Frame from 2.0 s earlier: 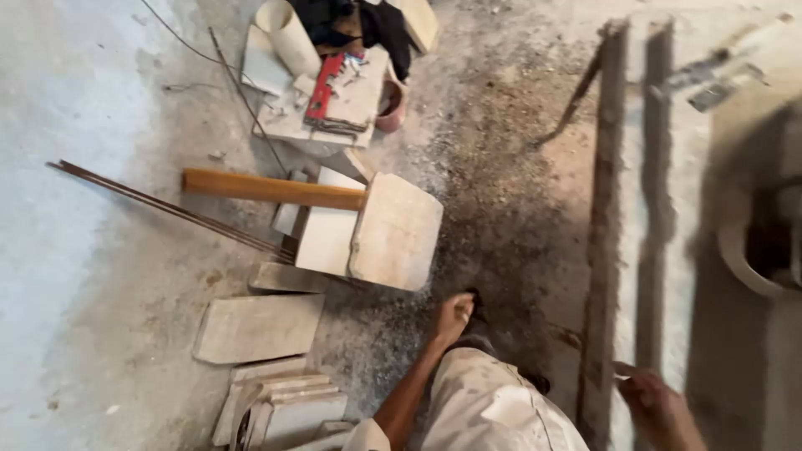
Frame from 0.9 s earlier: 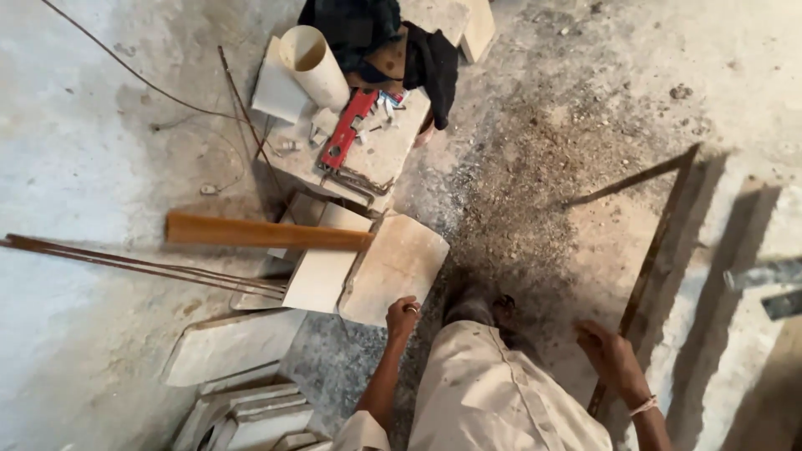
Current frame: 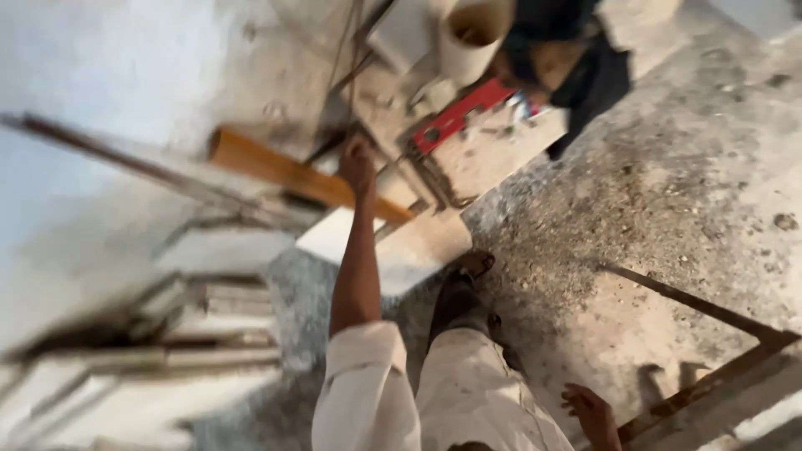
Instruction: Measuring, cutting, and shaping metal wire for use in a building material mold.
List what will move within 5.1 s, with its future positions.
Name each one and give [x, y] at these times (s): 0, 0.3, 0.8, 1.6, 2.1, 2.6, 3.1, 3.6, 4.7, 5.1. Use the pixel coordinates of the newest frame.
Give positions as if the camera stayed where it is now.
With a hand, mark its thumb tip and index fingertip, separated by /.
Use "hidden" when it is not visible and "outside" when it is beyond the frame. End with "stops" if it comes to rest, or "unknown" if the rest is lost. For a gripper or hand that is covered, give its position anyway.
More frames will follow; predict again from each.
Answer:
long thin rusty metal rod: [144, 172] [144, 172] [194, 192] [149, 218] outside [1, 411] [76, 406] hidden outside outside
left hand: [363, 148]/[366, 143] [303, 175]/[298, 166] [193, 175]/[165, 177] [161, 210]/[162, 200] outside outside outside outside outside outside
right hand: [573, 390]/[567, 385] [586, 393]/[582, 391] [621, 390]/[615, 386] [608, 370]/[600, 362] [592, 327]/[583, 320] [578, 311]/[571, 302] [560, 292]/[553, 275] [546, 360]/[580, 325] outside outside

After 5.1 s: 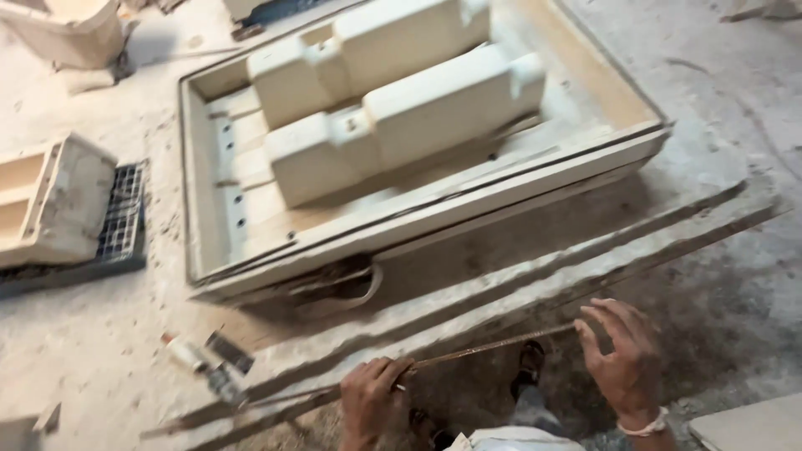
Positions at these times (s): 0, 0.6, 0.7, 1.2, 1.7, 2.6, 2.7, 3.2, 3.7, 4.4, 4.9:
long thin rusty metal rod: [432, 360] [635, 240] [623, 188] [635, 61] [598, 46] [588, 36] [588, 35] [588, 36] outside [348, 176] [4, 428]
left hand: [406, 371]/[405, 362] [575, 168]/[587, 148] [589, 147]/[601, 130] [600, 109]/[614, 95] [593, 38]/[585, 32] [593, 30]/[577, 22] [594, 31]/[577, 23] [594, 31]/[576, 24] outside [402, 210]/[372, 197] outside
right hand: [580, 325]/[589, 308] [713, 284]/[697, 280] [708, 257]/[704, 253] [663, 97]/[665, 97] [623, 83]/[619, 78] [620, 64]/[616, 57] [620, 65]/[616, 56] [620, 64]/[617, 57] [660, 40]/[656, 26] [462, 249]/[445, 232] outside

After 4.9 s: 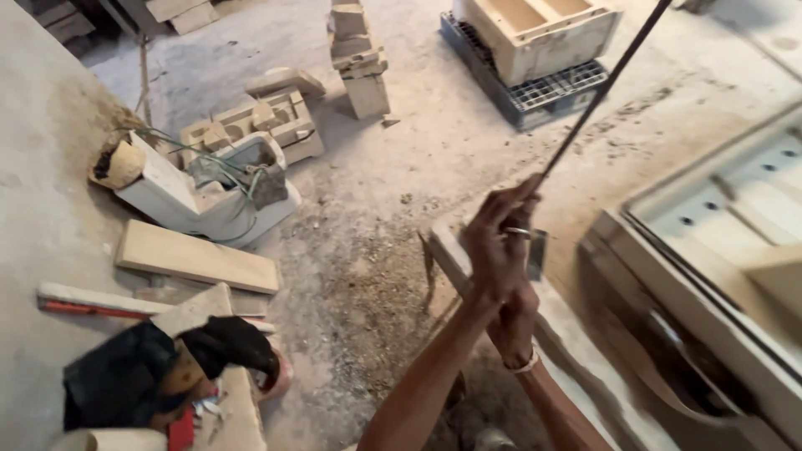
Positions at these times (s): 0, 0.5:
long thin rusty metal rod: [558, 157] [393, 76]
left hand: [529, 202]/[532, 178] [359, 114]/[361, 104]
right hand: [502, 281]/[503, 264] [425, 230]/[419, 224]

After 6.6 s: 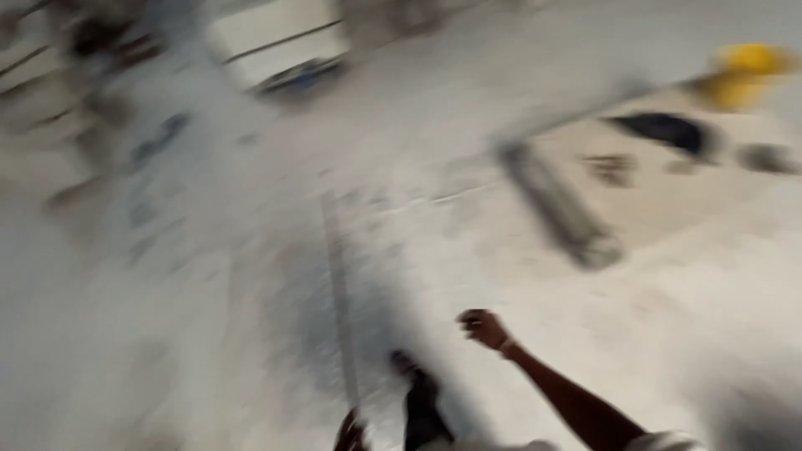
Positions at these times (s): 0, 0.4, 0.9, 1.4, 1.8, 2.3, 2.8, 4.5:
long thin rusty metal rod: [343, 332] [276, 224] [213, 109] [134, 29] outside outside outside [129, 54]
left hand: [359, 427]/[368, 415] [281, 286]/[277, 274] [221, 154]/[220, 154] [151, 75]/[152, 75] [133, 26]/[135, 27] [110, 32]/[112, 36] [82, 9]/[83, 12] [132, 74]/[133, 76]
right hand: [470, 326]/[466, 327] [417, 268]/[415, 271] [247, 105]/[243, 105] [135, 47]/[136, 49] [128, 17]/[129, 17] outside outside unknown

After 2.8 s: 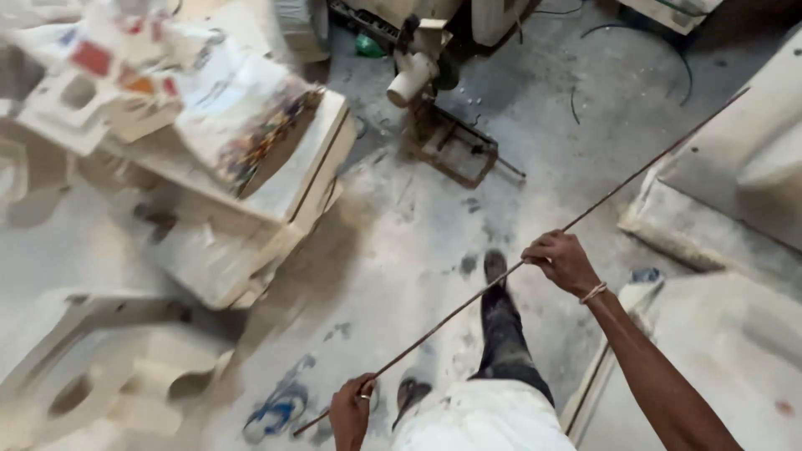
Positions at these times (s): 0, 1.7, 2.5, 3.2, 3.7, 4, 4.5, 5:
long thin rusty metal rod: [514, 268] [440, 137] [425, 165] [430, 156] stops
chop saw with green disc: [429, 81] hidden [444, 114] [455, 121] stops
left hand: [372, 383]/[370, 377] [412, 190]/[411, 190] stops

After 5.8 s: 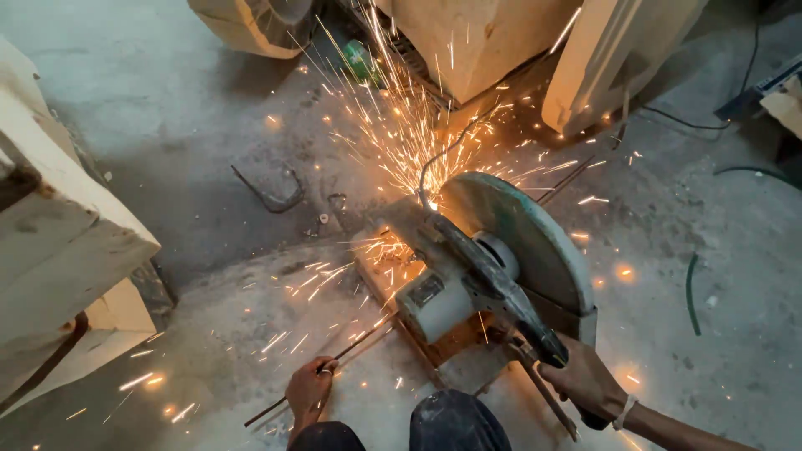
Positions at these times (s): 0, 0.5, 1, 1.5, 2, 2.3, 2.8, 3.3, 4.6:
long thin rusty metal rod: [380, 324] [383, 321] [374, 328] [361, 348] stops
chop saw with green disc: [474, 278] [473, 276] [474, 280] [474, 229] [431, 174] [416, 180] stops
cut piece of rusty metal rod: hidden hidden [569, 241] [569, 241] [569, 241] [569, 241] [466, 234] [520, 288] [468, 347]
left hand: [333, 361]/[331, 359] [334, 362]/[330, 358] [325, 368]/[329, 364] [280, 382]/[277, 366] [264, 410]/[261, 395] outside outside [310, 439]/[322, 408] [398, 394]/[417, 372]
right hand: [541, 368]/[538, 354] [539, 367]/[538, 351] [535, 371]/[531, 354] [534, 265]/[564, 234] [430, 120]/[437, 105] [531, 243]/[531, 247] [516, 224]/[514, 223] [569, 261]/[581, 264] [532, 220]/[532, 234]

